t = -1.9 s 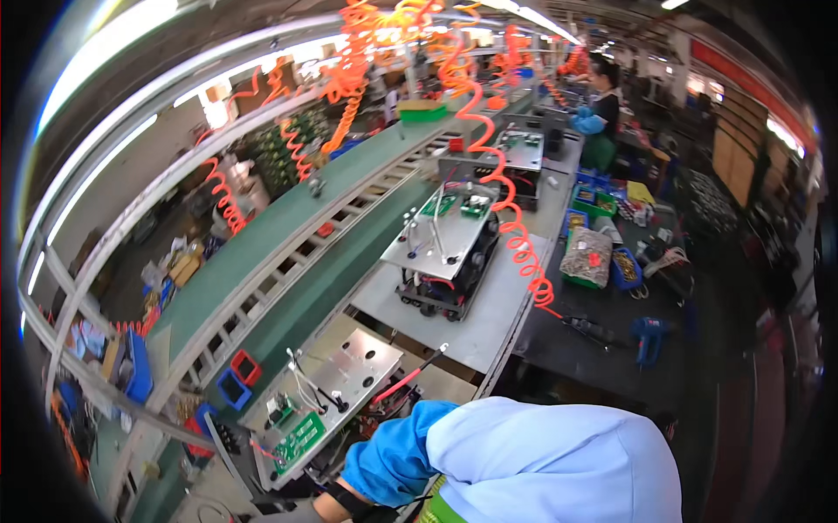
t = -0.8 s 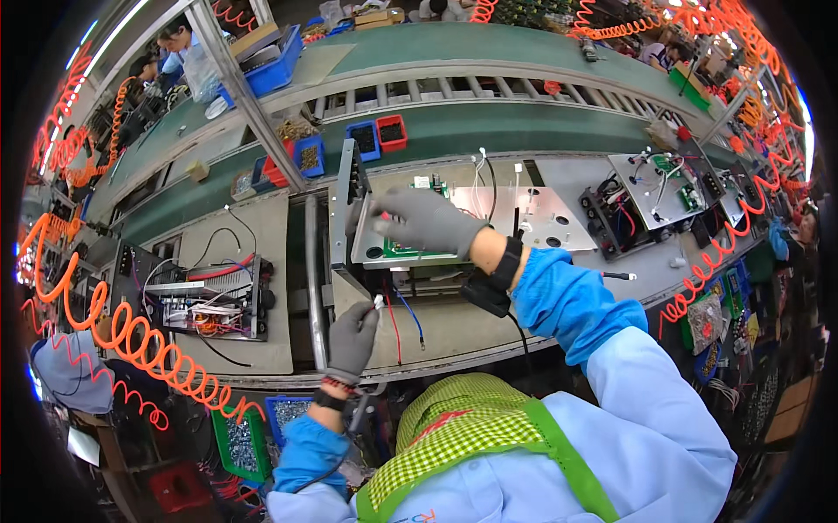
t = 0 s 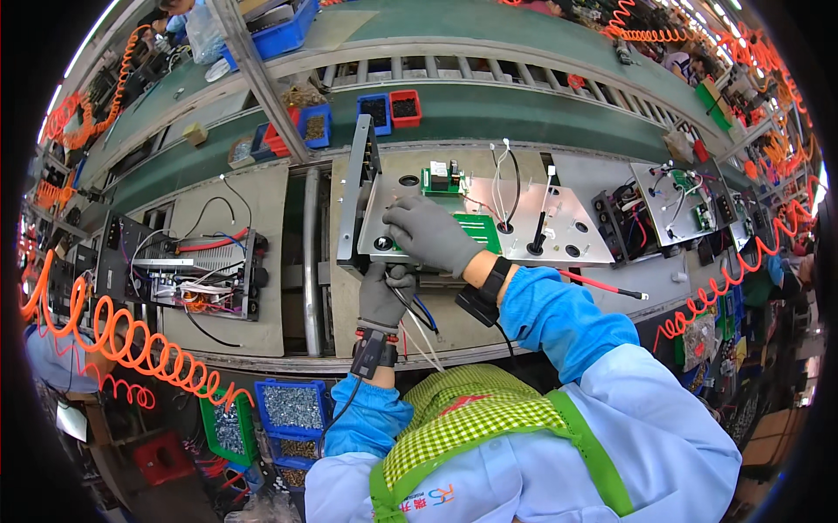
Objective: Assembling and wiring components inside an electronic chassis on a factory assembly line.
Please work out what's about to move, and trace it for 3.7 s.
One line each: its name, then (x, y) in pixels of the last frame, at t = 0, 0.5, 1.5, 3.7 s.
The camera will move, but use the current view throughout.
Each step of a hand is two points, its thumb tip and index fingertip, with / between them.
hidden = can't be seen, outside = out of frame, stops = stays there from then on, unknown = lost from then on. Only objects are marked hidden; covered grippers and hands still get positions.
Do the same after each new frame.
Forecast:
white cable with white connector: (422, 337) (412, 338) hidden (403, 200)
thin blue wire: (426, 311) (426, 311) (426, 311) (404, 288)
left hand: (381, 253)/(390, 247) (386, 260)/(399, 262) (397, 266)/(393, 254) (351, 246)/(357, 225)
right hand: (396, 231)/(391, 221) (389, 236)/(387, 227) (392, 235)/(384, 220) (410, 293)/(405, 290)

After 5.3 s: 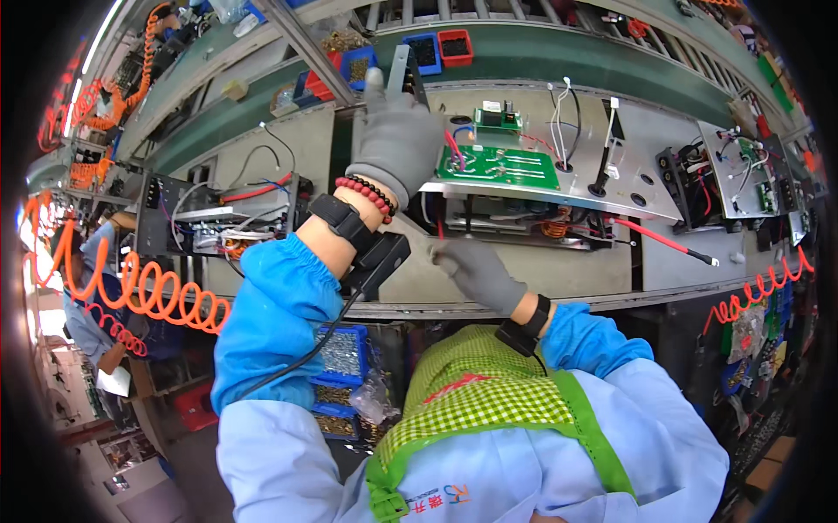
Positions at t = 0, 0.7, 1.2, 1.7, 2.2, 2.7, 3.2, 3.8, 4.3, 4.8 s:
metal mounting plate with green circuit boards: (543, 160) (547, 156) (547, 158) (555, 161) (546, 157) (538, 153) (534, 155) (536, 159) (534, 158) (524, 164)
thin red wire: (440, 225) (423, 205) (427, 200) (420, 190) (409, 174) stops
left hand: (419, 134)/(432, 126) (412, 164)/(431, 154) (410, 167)/(421, 162) (420, 144)/(434, 131) (405, 225)/(393, 206) (430, 214)/(385, 208) (433, 216)/(382, 220) (437, 220)/(397, 224) (438, 220)/(394, 221) (435, 213)/(389, 214)
right hand: (438, 268)/(432, 257) (418, 205)/(413, 209) (420, 209)/(422, 216) (432, 265)/(431, 239) (649, 176)/(651, 181) (642, 177)/(643, 185) (638, 180)/(635, 184) (644, 187)/(642, 192) (643, 187)/(640, 189) (638, 178)/(637, 185)

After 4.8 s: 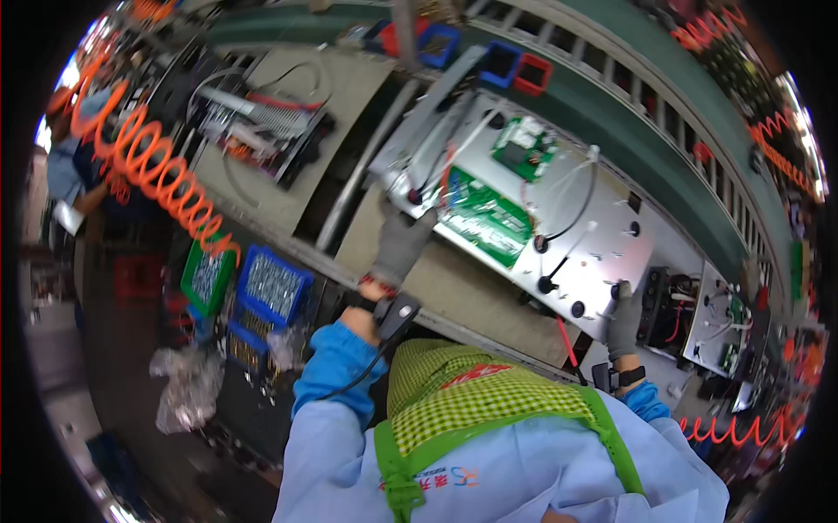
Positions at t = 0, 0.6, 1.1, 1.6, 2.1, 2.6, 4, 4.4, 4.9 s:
metal mounting plate with green circuit boards: (534, 216) (550, 216) (550, 216) (547, 226) (543, 223) (548, 219) (548, 219) (548, 219) (555, 225)
yellow and black screwdriver: hidden hidden (385, 330) (588, 256) (555, 192) (532, 164) (552, 169) stops
thick red cable with ring terminal: (567, 343) (567, 343) (567, 343) (567, 343) (567, 343) (567, 343) (545, 322) (550, 328) (543, 311)
left hand: (433, 212)/(392, 189) (328, 326)/(321, 314) (376, 332)/(379, 309) (410, 237)/(395, 207) (421, 205)/(407, 177) (487, 316)/(491, 299) (533, 330)/(540, 317) (536, 331)/(539, 319) (565, 302)/(581, 287)
right hand: (625, 284)/(620, 289) (665, 263)/(672, 258) (387, 361)/(393, 305) (595, 296)/(599, 268) (572, 182)/(571, 181) (522, 135)/(541, 93) (543, 342)/(551, 323) (555, 325)/(544, 319) (550, 302)/(539, 303)

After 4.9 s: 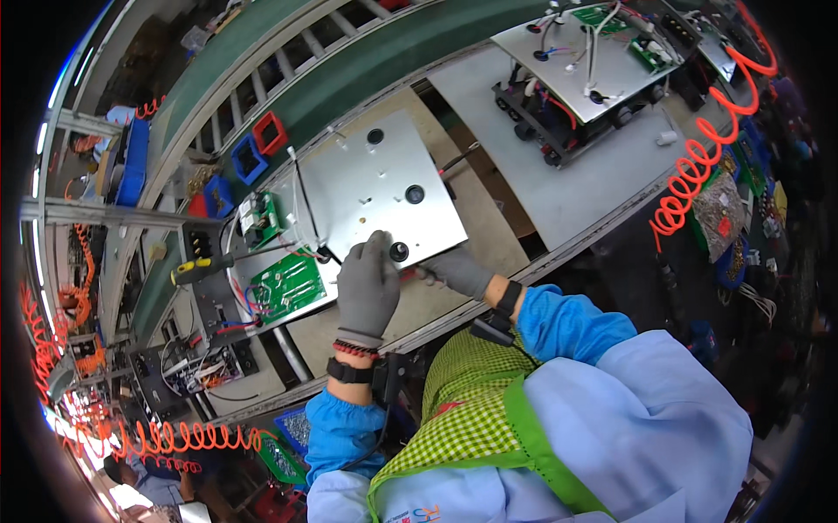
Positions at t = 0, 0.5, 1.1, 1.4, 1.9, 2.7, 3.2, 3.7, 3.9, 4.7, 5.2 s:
metal mounting plate with green circuit boards: (338, 220) (348, 219) (346, 231) (342, 243) (348, 232) (331, 227) (347, 178) (347, 208) (348, 210) (344, 215) (339, 229)
thick red cable with ring terminal: (411, 272) (462, 281) stops
thin black wire with white connector: hidden (350, 135) (350, 135) (350, 135) (350, 135) (400, 142) (427, 111) (416, 198) (415, 197) (364, 170) (365, 159)
blue and pink wire pair: hidden hidden (441, 150) (441, 150) (441, 150) (441, 150) (441, 150) (441, 150) (441, 150) (441, 150) (409, 193)
left hand: (387, 260)/(384, 235) (377, 263)/(376, 254) (363, 274)/(361, 272) (363, 285)/(364, 284) (369, 272)/(368, 272) (386, 268)/(385, 263) (363, 185)/(353, 163) (418, 218)/(405, 194) (413, 216)/(406, 193) stops
right hand: (413, 257)/(413, 264) (465, 193)/(459, 190) (398, 198)/(388, 183) (379, 231)/(378, 227) (408, 201)/(401, 192) (407, 137)/(403, 141) (438, 119)/(426, 125) (424, 212)/(414, 216) (420, 211)/(411, 214) (440, 225)/(430, 219) (416, 225)/(406, 219)

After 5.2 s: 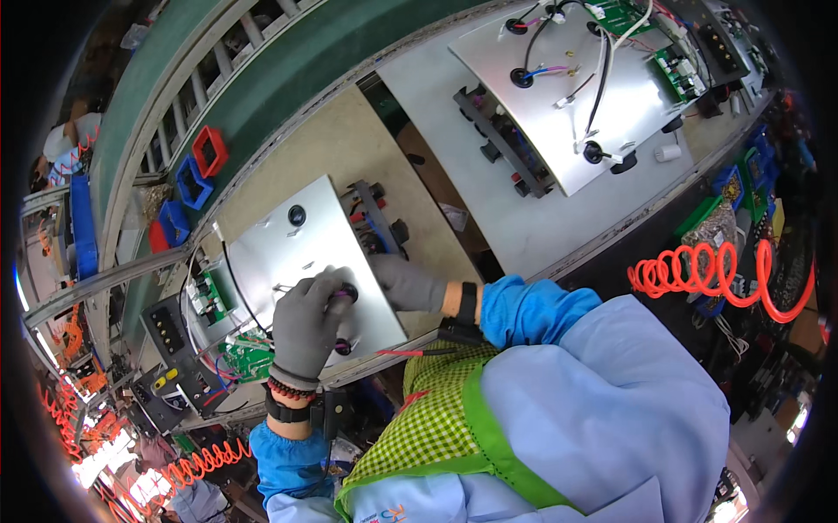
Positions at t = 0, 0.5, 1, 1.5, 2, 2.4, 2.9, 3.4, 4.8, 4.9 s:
metal mounting plate with green circuit boards: (285, 293) (285, 293) (285, 293) (285, 293) (285, 293) (285, 293) (290, 303) (324, 276) (273, 285) (273, 285)
blue and pink wire pair: (340, 295) (336, 297) (330, 302) (335, 297) (340, 289) (326, 312) stops
left hand: (348, 302)/(339, 281) (325, 317)/(318, 314) (327, 314)/(325, 304) (342, 304)/(338, 291) (330, 296)/(325, 279) (278, 238)/(270, 220) (310, 220)/(295, 215) (218, 306)/(212, 300) (344, 454)/(340, 453) (341, 463)/(338, 458)
right hand: (359, 297)/(349, 287) (354, 223)/(338, 209) (356, 212)/(352, 207) (351, 211)/(338, 208) (349, 160)/(345, 162) (350, 203)/(347, 190) (331, 211)/(328, 209) (406, 204)/(395, 182) (275, 467)/(273, 456) (275, 464)/(273, 454)

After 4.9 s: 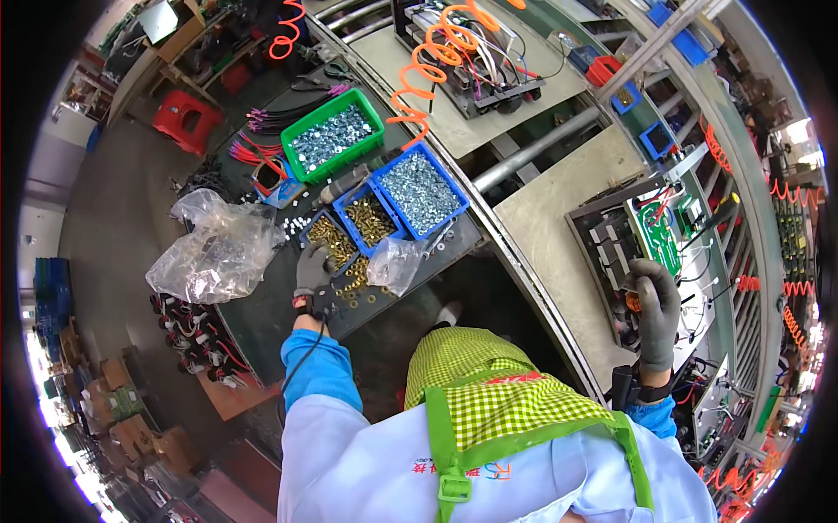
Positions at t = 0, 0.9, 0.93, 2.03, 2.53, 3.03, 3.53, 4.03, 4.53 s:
pneumatic screwdriver on orange coiled hose: hidden hidden hidden (559, 483) (609, 502) (734, 444) (734, 391) (727, 386) (725, 375)
left hand: (323, 246)/(325, 239) (437, 228)/(438, 215) (462, 231)/(464, 218) (674, 320)/(666, 322) (677, 343)/(673, 339) (701, 306)/(700, 324) (685, 273)/(684, 291) (690, 244)/(675, 253) (718, 199)/(711, 180)
right hand: (643, 280)/(635, 270) (585, 329)/(583, 319) (582, 336)/(580, 326) (556, 483)/(567, 486) (614, 489)/(624, 484) (717, 446)/(744, 432) (717, 385)/(742, 367) (723, 365)/(734, 361) (720, 351)/(734, 345)

